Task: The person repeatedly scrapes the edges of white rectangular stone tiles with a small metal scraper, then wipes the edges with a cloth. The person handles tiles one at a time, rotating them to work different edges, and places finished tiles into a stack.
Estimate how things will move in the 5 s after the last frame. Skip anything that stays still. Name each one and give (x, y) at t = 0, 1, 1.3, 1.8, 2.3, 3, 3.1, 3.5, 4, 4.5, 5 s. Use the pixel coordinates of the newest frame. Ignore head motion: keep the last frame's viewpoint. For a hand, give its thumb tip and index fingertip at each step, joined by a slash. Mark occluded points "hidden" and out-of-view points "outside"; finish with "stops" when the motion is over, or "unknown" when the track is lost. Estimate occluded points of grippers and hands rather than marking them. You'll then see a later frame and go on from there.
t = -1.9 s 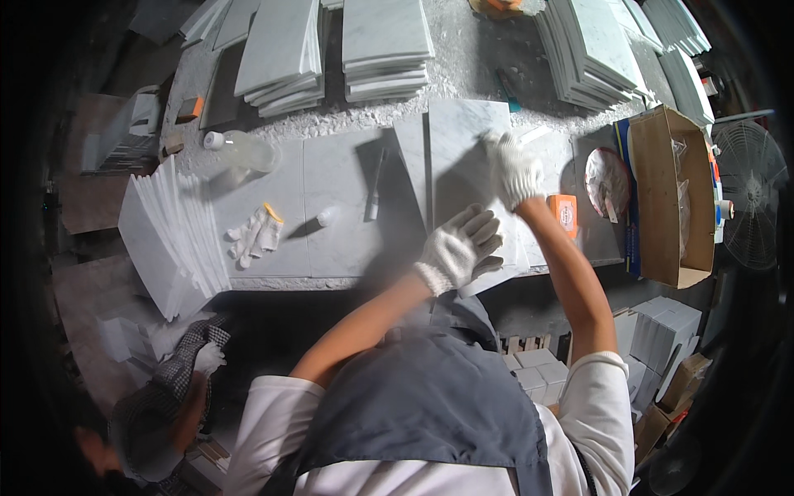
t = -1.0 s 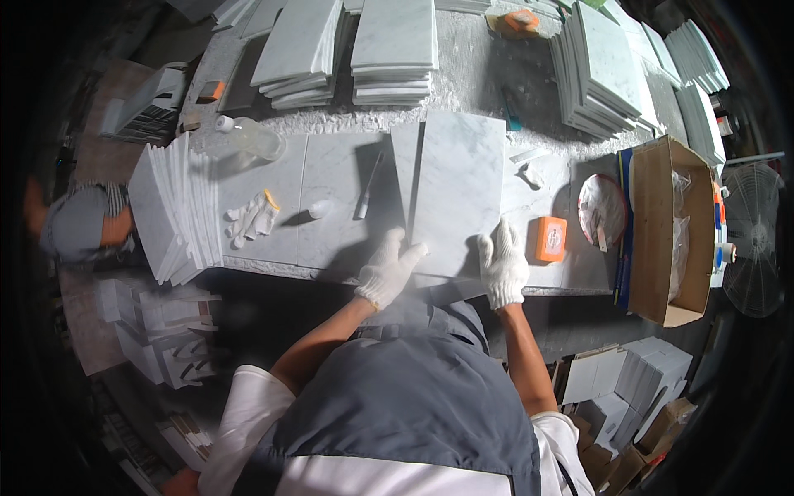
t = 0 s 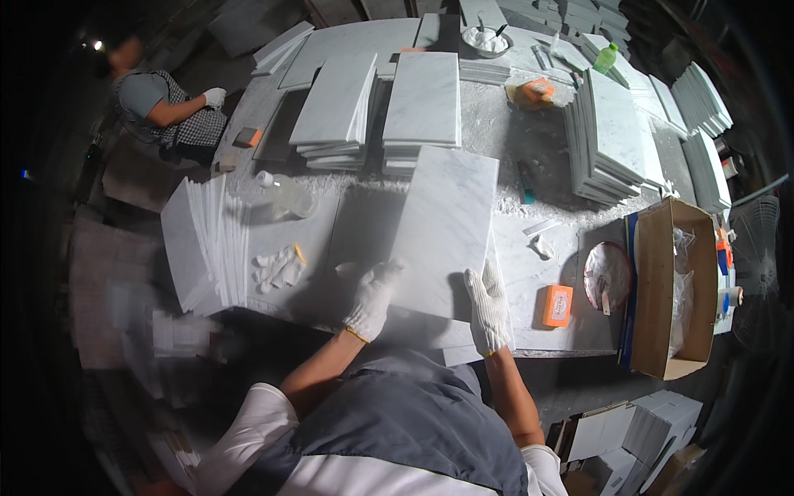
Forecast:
white marble tile: (445, 231) (423, 217) (421, 216) (414, 113) (423, 94) (422, 103) stops
white marble tile: (455, 227) (455, 227) (455, 227) (455, 227) (455, 227) (455, 227) (455, 227) (455, 227) (455, 227) (489, 275) (495, 274)
left hand: (397, 264)/(398, 267) (385, 255)/(385, 258) (381, 257)/(377, 260) (371, 134)/(362, 147) (394, 106)/(386, 121) (464, 292)/(482, 268) (467, 254)/(477, 223) (474, 352)/(490, 327) (448, 343)/(461, 319) (427, 325)/(429, 305) (454, 324)/(461, 312)
right hand: (470, 273)/(478, 254) (453, 250)/(456, 238) (448, 255)/(454, 242) (489, 273)/(505, 255) (497, 306)/(505, 291) (535, 350)/(546, 341) (538, 356)/(549, 347) (547, 350)/(552, 340) (540, 344)/(543, 332) (571, 327)/(572, 324) (598, 303)/(611, 297)

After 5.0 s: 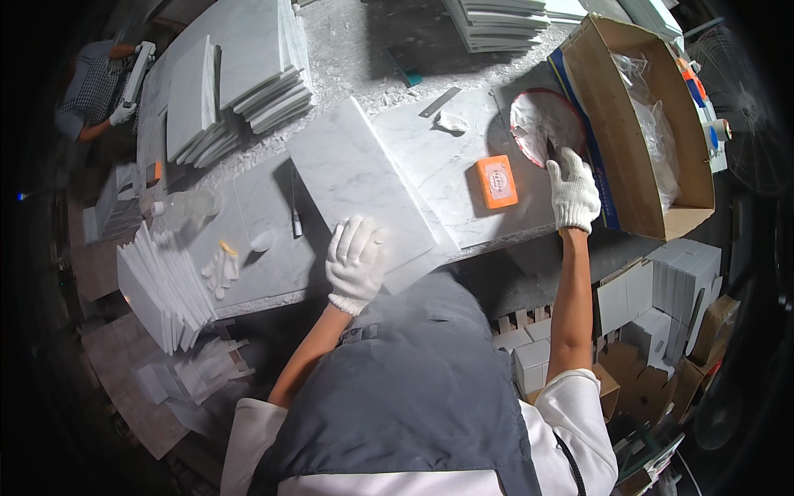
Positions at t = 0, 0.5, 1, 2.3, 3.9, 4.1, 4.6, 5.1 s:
small metal scraper: (552, 151) (552, 156) (569, 146) (562, 172) (382, 236) (358, 230) (350, 223) (390, 203)
small white glue bottle: (262, 242) (262, 242) (262, 242) (262, 242) (261, 244) (263, 242) (268, 260) (294, 266)
left hand: (382, 248)/(381, 233) (383, 251)/(381, 231) (381, 251)/(380, 231) (379, 269)/(380, 240) (280, 237)/(255, 233) (278, 234)/(266, 232) (290, 250)/(283, 246) (320, 258)/(306, 242)
right hand: (550, 163)/(565, 152) (552, 169)/(568, 159) (575, 166)/(576, 164) (570, 186)/(570, 176) (395, 259)/(397, 241) (377, 250)/(367, 226) (359, 242)/(357, 232) (408, 233)/(397, 204)

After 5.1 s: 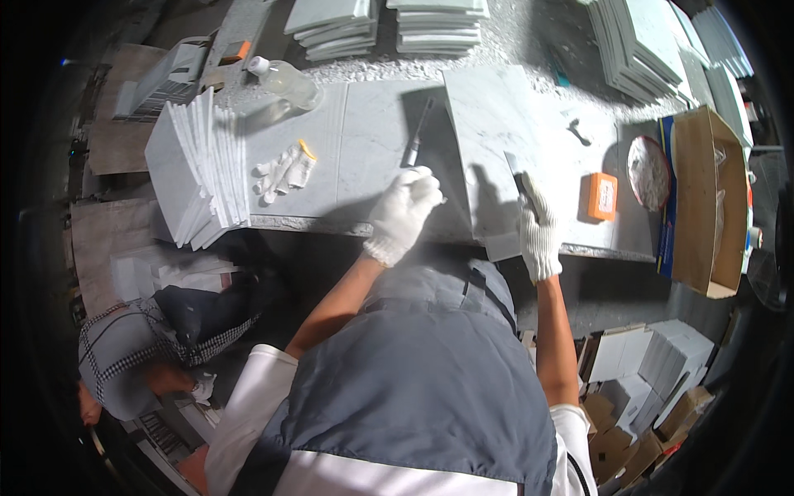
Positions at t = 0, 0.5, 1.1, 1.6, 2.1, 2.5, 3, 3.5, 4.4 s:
small metal scraper: (516, 174) (517, 179) (547, 206) (550, 208) (551, 210) (555, 208) (609, 224) (646, 201) (638, 191)
small white glue bottle: (422, 188) (444, 184) (447, 181) (450, 180) (446, 181) (443, 180) (485, 186) (507, 205) (508, 194)
left hand: (434, 195)/(427, 173) (440, 194)/(435, 177) (432, 191)/(433, 168) (436, 182)/(435, 171) (431, 188)/(435, 168) (430, 192)/(428, 170) (488, 204)/(479, 175) (494, 220)/(485, 192) (493, 207)/(481, 182)
right hand: (523, 208)/(523, 177) (523, 206)/(527, 182) (545, 227)/(551, 208) (550, 227)/(555, 208) (550, 228)/(556, 210) (555, 229)/(564, 212) (602, 237)/(600, 229) (646, 216)/(649, 213) (641, 203)/(641, 199)

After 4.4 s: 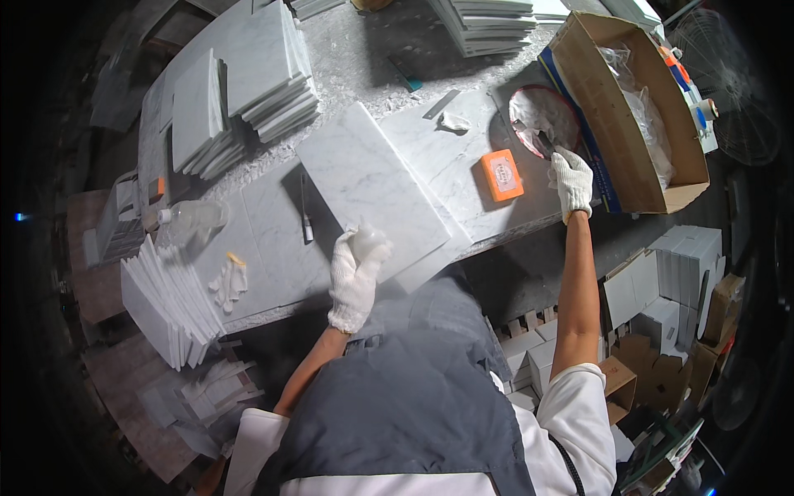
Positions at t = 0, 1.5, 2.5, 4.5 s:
small metal scraper: (547, 144) (462, 243) (440, 222) (489, 242)
small white glue bottle: (368, 243) (359, 265) (369, 264) (402, 252)
left hand: (383, 249)/(364, 231) (378, 275)/(360, 252) (386, 273)/(369, 249) (393, 261)/(401, 239)
right hand: (554, 155)/(555, 149) (473, 264)/(478, 248) (450, 238)/(456, 233) (498, 260)/(500, 254)

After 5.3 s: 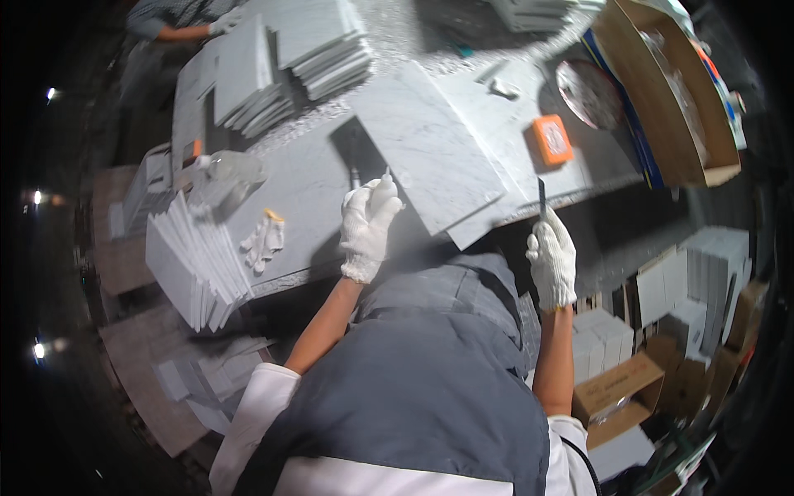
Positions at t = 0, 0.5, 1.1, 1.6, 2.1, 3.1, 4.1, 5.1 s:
small metal scraper: (542, 197) (517, 207) (503, 191) (511, 196) (479, 180) (418, 179) (451, 189) (489, 178)
small white glue bottle: (383, 188) (326, 215) stops
left hand: (392, 200)/(375, 183) (342, 213)/(324, 207) (417, 207)/(391, 173) (412, 205)/(400, 170) (413, 199)/(386, 171) (436, 240)/(427, 221) (440, 231)/(423, 225) (467, 229)/(461, 187)
right hand: (540, 224)/(539, 209) (511, 227)/(507, 226) (496, 216)/(494, 215) (507, 217)/(505, 213) (480, 206)/(490, 186) (425, 203)/(419, 177) (465, 213)/(463, 184) (510, 205)/(507, 184)

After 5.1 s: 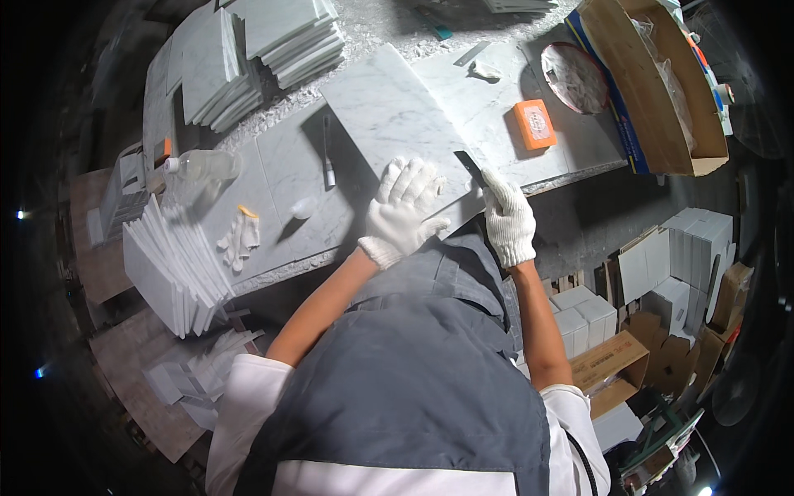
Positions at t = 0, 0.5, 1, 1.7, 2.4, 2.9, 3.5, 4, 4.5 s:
small metal scraper: (469, 165) (466, 160) (472, 157) (530, 214) (584, 121) (565, 100) (570, 107) (502, 196) (489, 197)
left hand: (448, 219)/(440, 176) (443, 212)/(435, 173) (446, 212)/(432, 168) (444, 208)/(440, 172) (437, 220)/(440, 198) (436, 219)/(426, 188) (438, 219)/(429, 187) (435, 212)/(437, 190) (432, 215)/(435, 198)
right hand: (491, 192)/(488, 171) (489, 188)/(483, 167) (495, 178)/(490, 161) (539, 234)/(540, 216) (596, 139)/(601, 126) (583, 110)/(582, 102) (587, 122)/(585, 114) (526, 210)/(522, 198) (512, 217)/(511, 200)

